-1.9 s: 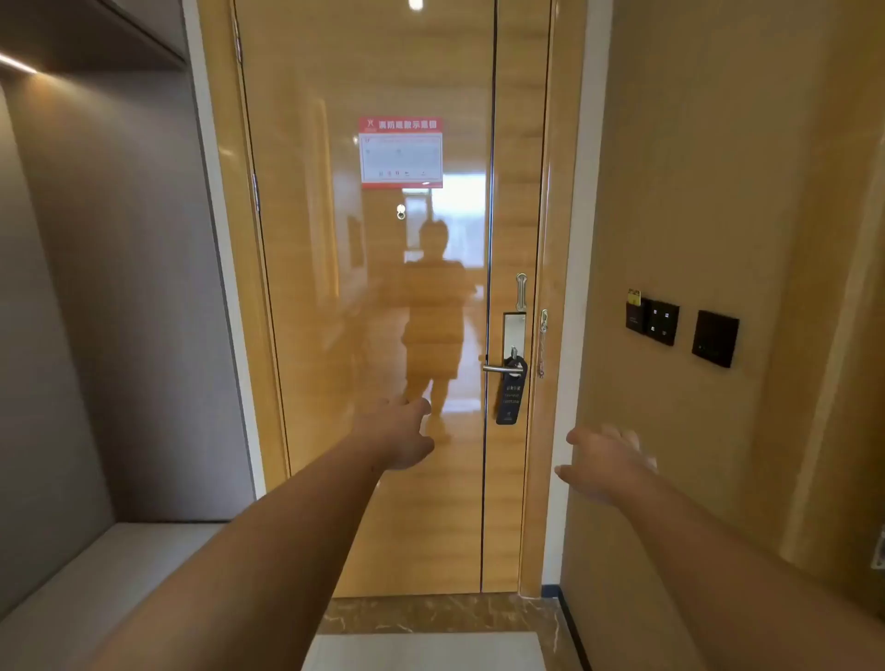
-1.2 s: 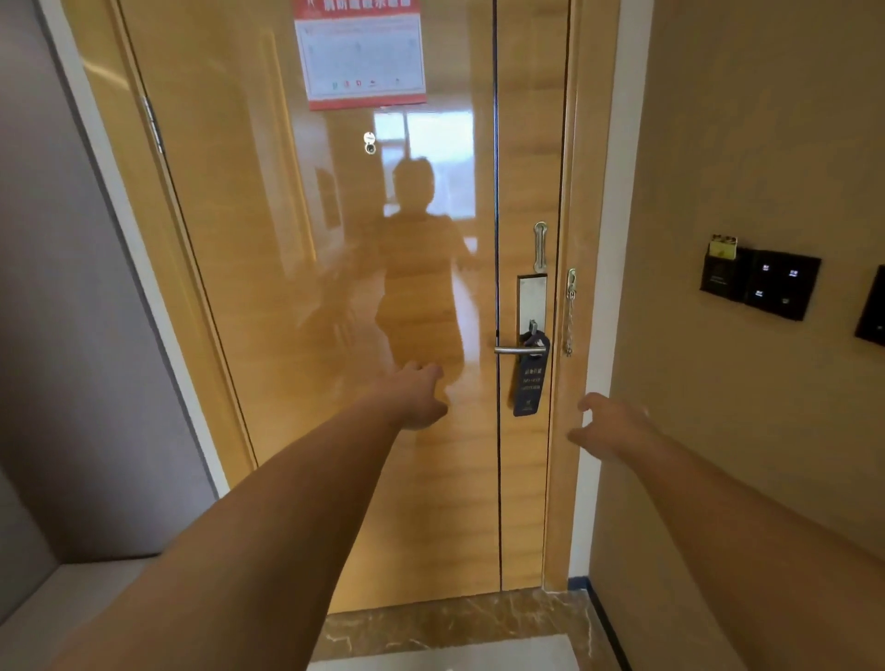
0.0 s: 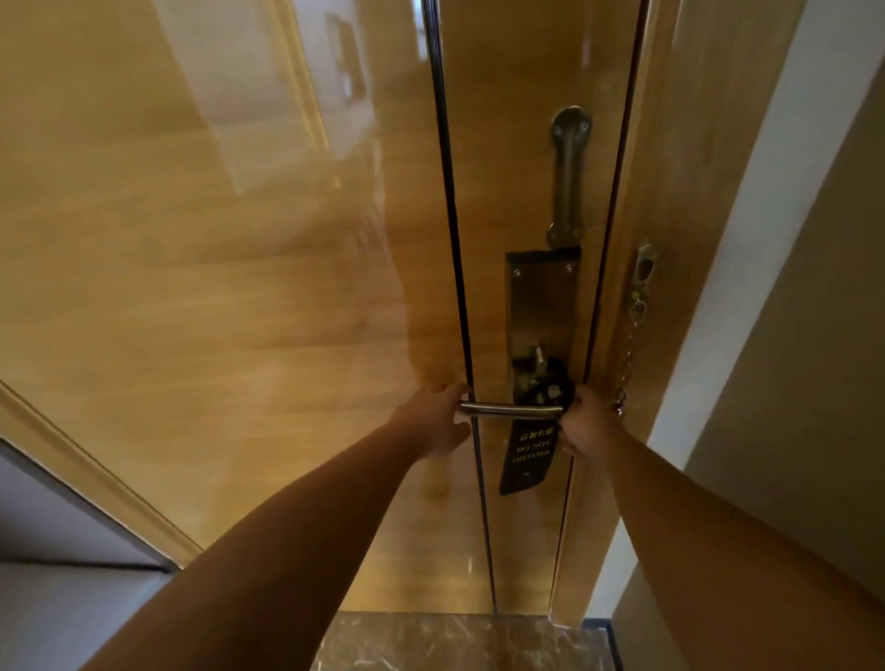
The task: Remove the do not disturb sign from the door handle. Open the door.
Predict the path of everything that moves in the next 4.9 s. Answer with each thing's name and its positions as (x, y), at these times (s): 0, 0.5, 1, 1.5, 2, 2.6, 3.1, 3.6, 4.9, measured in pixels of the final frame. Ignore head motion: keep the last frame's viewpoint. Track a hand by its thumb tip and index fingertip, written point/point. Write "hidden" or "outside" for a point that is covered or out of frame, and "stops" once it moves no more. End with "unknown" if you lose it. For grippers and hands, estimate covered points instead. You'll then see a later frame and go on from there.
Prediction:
black do not disturb sign: (534, 440) (555, 490) (476, 473) (575, 529) (575, 553) (587, 666) outside hidden hidden
glossy wooden door: (318, 284) (318, 284) (318, 284) (376, 302) (386, 345) (318, 363) (168, 534) outside outside
left hand: (468, 424)/(467, 387) (471, 405)/(481, 386) (421, 346)/(432, 355) (529, 387)/(510, 420) (517, 422)/(514, 427) (508, 554)/(497, 581) outside outside unknown
right hand: (554, 400)/(551, 400) (555, 425)/(563, 421) (484, 405)/(496, 404) (604, 454)/(599, 451) (610, 485)/(601, 487) (598, 551)/(575, 546) outside unknown

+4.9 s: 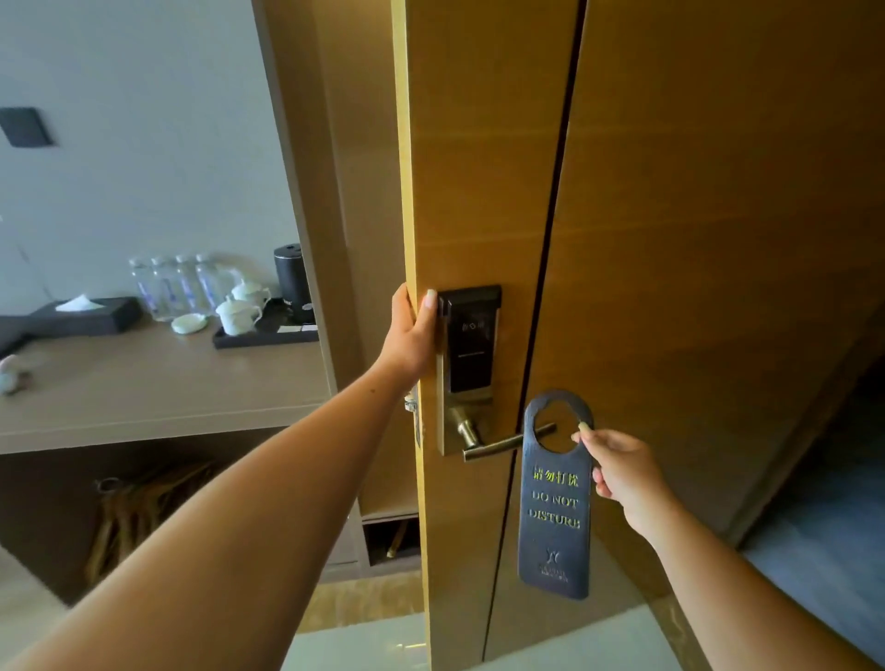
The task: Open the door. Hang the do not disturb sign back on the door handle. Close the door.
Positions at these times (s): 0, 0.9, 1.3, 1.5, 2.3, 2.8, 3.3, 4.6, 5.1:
black do not disturb sign: (556, 498) (472, 433) (422, 430) (433, 429) (446, 452) (446, 452) (446, 452) hidden hidden
glossy wooden door: (608, 318) (533, 286) (530, 271) (533, 272) (579, 264) (652, 294) (854, 405) outside outside
left hand: (436, 288)/(422, 280) (410, 249)/(410, 256) (415, 252)/(412, 258) (418, 256)/(415, 264) (421, 280)/(414, 303) (477, 351)/(450, 371) outside/(684, 528) outside unknown
right hand: (581, 428)/(571, 441) (492, 389)/(484, 403) (458, 404)/(453, 412) (464, 402)/(459, 423) (535, 376)/(528, 361) (579, 389)/(584, 371) (842, 655)/(867, 590) unknown

